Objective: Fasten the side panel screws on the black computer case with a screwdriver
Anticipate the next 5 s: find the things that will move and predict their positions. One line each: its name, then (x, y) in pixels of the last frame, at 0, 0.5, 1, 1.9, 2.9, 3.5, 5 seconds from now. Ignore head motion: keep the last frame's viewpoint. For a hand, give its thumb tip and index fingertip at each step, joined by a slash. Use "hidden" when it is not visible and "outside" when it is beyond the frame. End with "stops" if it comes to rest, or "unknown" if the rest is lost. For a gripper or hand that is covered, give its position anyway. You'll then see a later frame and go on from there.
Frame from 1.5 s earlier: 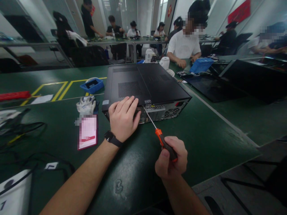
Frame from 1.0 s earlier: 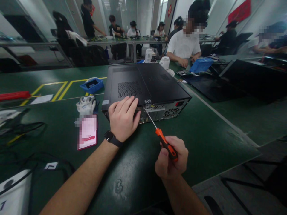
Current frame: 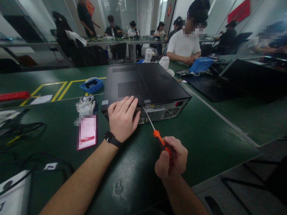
right hand: (162, 151)/(167, 140) (165, 148)/(166, 138) (160, 145)/(167, 140) (164, 148)/(167, 140) (163, 151)/(168, 140) (163, 150)/(167, 140) (162, 149)/(168, 140)

